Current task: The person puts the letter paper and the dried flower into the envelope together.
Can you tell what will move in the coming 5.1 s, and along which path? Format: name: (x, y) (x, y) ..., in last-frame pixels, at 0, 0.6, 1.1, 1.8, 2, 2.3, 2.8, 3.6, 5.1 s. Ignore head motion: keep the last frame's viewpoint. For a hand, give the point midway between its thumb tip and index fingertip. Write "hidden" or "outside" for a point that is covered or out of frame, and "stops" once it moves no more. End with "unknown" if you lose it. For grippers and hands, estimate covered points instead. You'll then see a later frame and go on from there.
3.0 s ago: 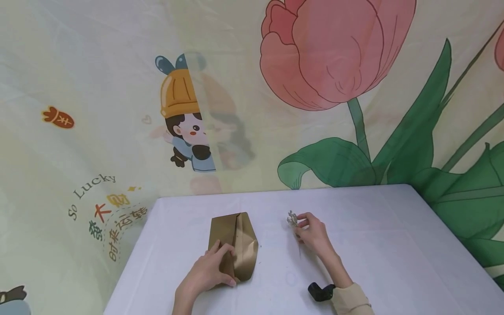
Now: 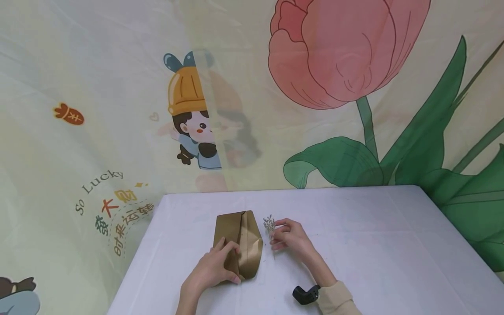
dried flower sprig: (270, 229) (266, 231) (262, 232) (259, 232) (259, 232) (259, 232) (258, 232) (253, 235) (244, 236)
right hand: (271, 231) (266, 232) (264, 234) (260, 235) (259, 235) (259, 235) (258, 235) (255, 236) (246, 239)

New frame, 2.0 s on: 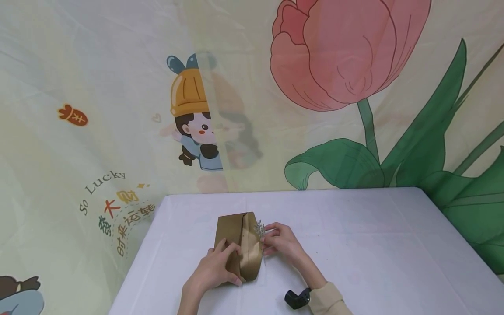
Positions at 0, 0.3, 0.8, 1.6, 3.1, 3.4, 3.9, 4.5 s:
dried flower sprig: (260, 234) (260, 233) (259, 233) (254, 236) (245, 237) (245, 238) (243, 239) hidden
right hand: (261, 236) (260, 236) (259, 236) (256, 238) (247, 240) (246, 240) (242, 242) (240, 242)

